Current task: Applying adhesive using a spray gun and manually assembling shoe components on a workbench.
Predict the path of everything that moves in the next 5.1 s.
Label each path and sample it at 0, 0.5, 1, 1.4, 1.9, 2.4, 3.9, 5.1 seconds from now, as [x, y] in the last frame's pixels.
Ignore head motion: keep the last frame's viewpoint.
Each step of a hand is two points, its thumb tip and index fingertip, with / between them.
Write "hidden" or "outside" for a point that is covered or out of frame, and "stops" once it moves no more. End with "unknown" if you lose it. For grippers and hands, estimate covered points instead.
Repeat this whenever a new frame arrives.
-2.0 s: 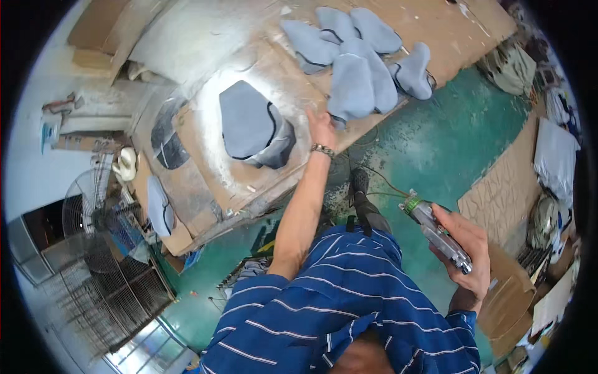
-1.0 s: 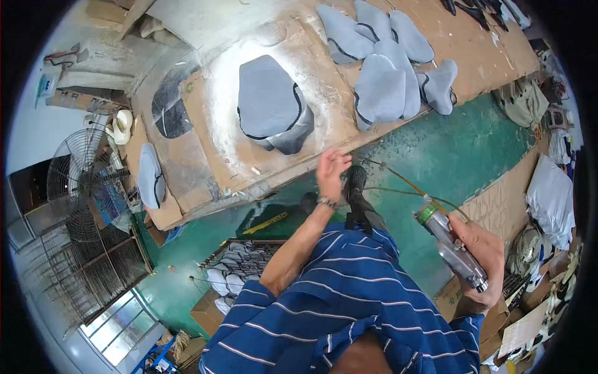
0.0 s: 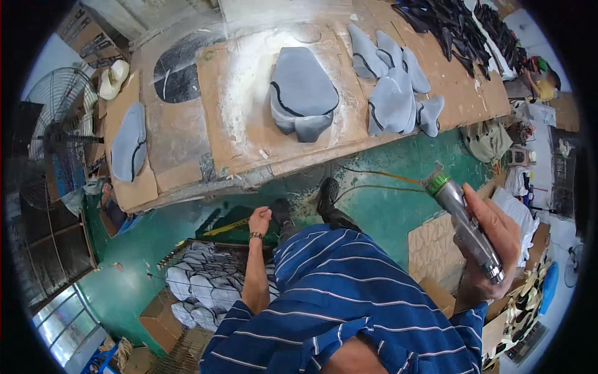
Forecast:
metal spray gun with green nozzle ring: [465, 224] [393, 316] [423, 314] [456, 280] [469, 243] [483, 199] [490, 189] [480, 221]
left hand: [270, 210]/[267, 208] [264, 204]/[261, 199] [254, 183]/[252, 178] [286, 102]/[275, 90] [274, 109]/[267, 98] [252, 136]/[237, 129] [267, 175]/[262, 172] [283, 98]/[280, 91]
right hand: [455, 246]/[468, 187] [373, 330]/[372, 296] [399, 343]/[429, 291] [450, 288]/[469, 254] [474, 247]/[482, 212] [489, 201]/[487, 170] [493, 195]/[494, 158] [483, 222]/[485, 188]

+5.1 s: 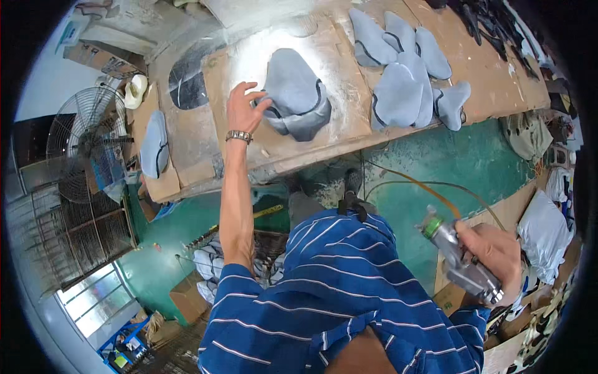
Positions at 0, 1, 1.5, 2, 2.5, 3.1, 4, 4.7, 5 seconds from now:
metal spray gun with green nozzle ring: [460, 258] [248, 219] [218, 188] [231, 125] [233, 113] stops
grey fabric piece with flat tip: [292, 82] [159, 61] [177, 89] stops
stack of grey black-trimmed fabric pieces: [154, 144] [154, 144] [154, 144] [154, 144] [154, 144] [154, 149] [181, 169] [182, 184] [179, 167]
left hand: [267, 103]/[263, 96] [140, 67]/[137, 63] [168, 114]/[156, 108] [205, 189]/[202, 186] [212, 228]/[211, 226] [157, 167]/[166, 175] [197, 195]/[176, 166] [181, 174]/[190, 163] [160, 173]/[175, 148]
right hand: [457, 264]/[460, 222] [254, 240]/[241, 181] [222, 208]/[210, 163] [230, 140]/[223, 107] [246, 163]/[240, 151] [270, 172]/[272, 158] [225, 173]/[226, 164] [213, 143]/[218, 145] [220, 187]/[225, 195]

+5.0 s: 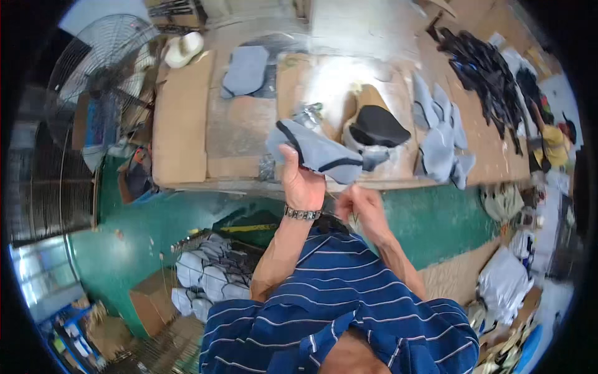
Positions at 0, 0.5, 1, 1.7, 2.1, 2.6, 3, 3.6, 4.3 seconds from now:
stack of grey black-trimmed fabric pieces: [316, 151] [360, 158] [385, 111] [383, 128] [385, 120] [381, 125] [383, 129] [372, 124] [379, 112]
left hand: [280, 147]/[297, 129] [297, 156]/[322, 135] [333, 114]/[350, 104] [340, 130]/[346, 128] [332, 132]/[350, 127] [342, 130]/[357, 123] [344, 136]/[358, 129] [330, 133]/[337, 137] [379, 133]/[370, 117]
right hand: [353, 189]/[339, 198] [399, 160]/[390, 152] [416, 127]/[407, 121] [413, 148]/[408, 146] [377, 161]/[378, 139] [408, 154]/[414, 147] [409, 152]/[396, 142] [398, 141]/[394, 144] [403, 127]/[401, 122]

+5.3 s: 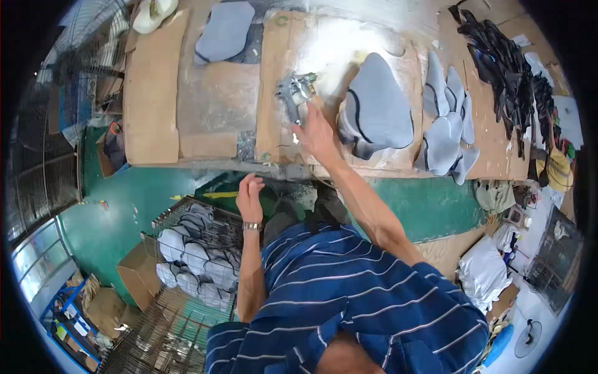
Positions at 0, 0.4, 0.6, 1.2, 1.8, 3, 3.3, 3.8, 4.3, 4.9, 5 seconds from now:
metal spray gun with green nozzle ring: [293, 93] [299, 88] [311, 91] [415, 227] [489, 282] [475, 312] [433, 356] outside outside [454, 336] [462, 329]
left hand: [251, 182]/[252, 174] [228, 209]/[231, 201] [226, 202]/[230, 194] [343, 174]/[334, 151] [368, 139]/[366, 99] [267, 223]/[262, 221] [260, 223]/[260, 223] [256, 218]/[258, 220] [259, 218]/[261, 219] [304, 144]/[301, 133] [324, 134]/[321, 120]
right hand: [295, 127]/[308, 106] [298, 116]/[308, 98] [313, 110]/[320, 99] [408, 237]/[416, 212] [473, 287]/[485, 265] [458, 312]/[487, 277] [428, 346]/[462, 318] outside outside/[406, 367] [439, 334]/[457, 317] [444, 329]/[463, 309]

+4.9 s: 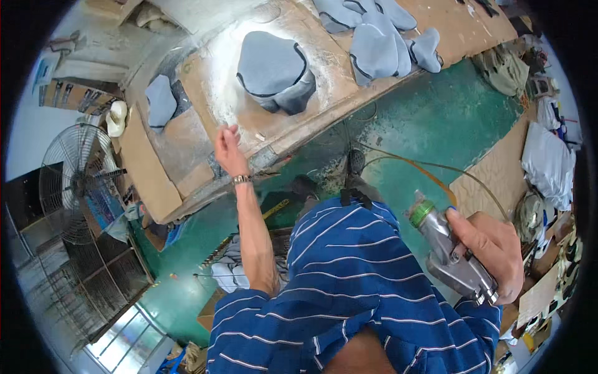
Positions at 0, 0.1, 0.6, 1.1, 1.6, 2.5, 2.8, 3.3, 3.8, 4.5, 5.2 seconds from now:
metal spray gun with green nozzle ring: [450, 252] [461, 238] [496, 169] [485, 112] [429, 81] [480, 113] [486, 132] [493, 144] [443, 95] [392, 116] [321, 138]
grey black-trimmed fabric piece with rounded tip: [271, 63] [271, 63] [271, 63] [271, 63] [271, 63] [271, 63] [271, 63] [271, 63] [265, 60] [167, 106] [150, 123]
left hand: [226, 131]/[226, 125] [218, 115]/[220, 107] [284, 83]/[274, 79] [288, 85]/[274, 79] [258, 154]/[259, 151] [278, 184]/[282, 186] [270, 170]/[273, 168] [256, 93]/[245, 81] [258, 93]/[252, 86] [150, 104]/[148, 102] [154, 142]/[149, 139]
right hand: [452, 260]/[451, 212] [461, 248]/[462, 194] [491, 177]/[490, 133] [481, 124]/[471, 73] [438, 100]/[400, 40] [476, 133]/[461, 87] [485, 128]/[469, 81] [497, 150]/[481, 105] [446, 128]/[425, 53] [391, 147]/[383, 81] [325, 160]/[314, 108]

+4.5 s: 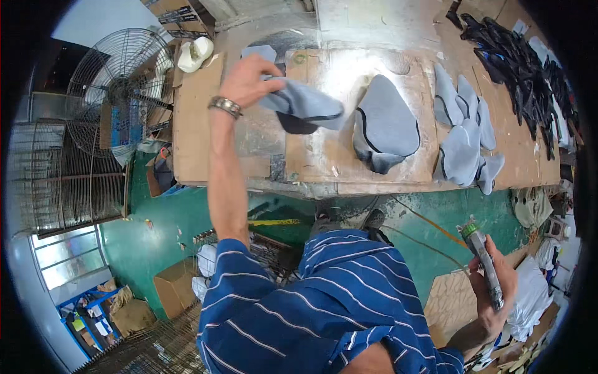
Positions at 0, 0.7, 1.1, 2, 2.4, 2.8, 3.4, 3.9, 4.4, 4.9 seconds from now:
metal spray gun with green nozzle ring: [482, 262] [438, 246] [453, 244] [490, 286] [460, 298] [375, 326] [395, 354] [458, 330] [484, 306] [503, 272]
grey black-trimmed fabric piece with rounded tip: [301, 103] [232, 84] [221, 89] stops
left hand: [281, 84]/[276, 79] [222, 103]/[217, 96] [209, 117]/[208, 115] [292, 235]/[295, 234] [293, 219]/[295, 215] [300, 195]/[300, 190] [322, 147]/[321, 139] [366, 132]/[362, 116] [358, 137]/[352, 122] [359, 140]/[354, 124]
right hand: [473, 278]/[489, 238] [433, 262]/[445, 223] [446, 263]/[458, 218] [478, 298]/[504, 259] [448, 306]/[481, 259] [371, 326]/[401, 289] [393, 358]/[413, 331] [449, 334]/[473, 307] [478, 310]/[493, 285] [498, 275]/[513, 246]

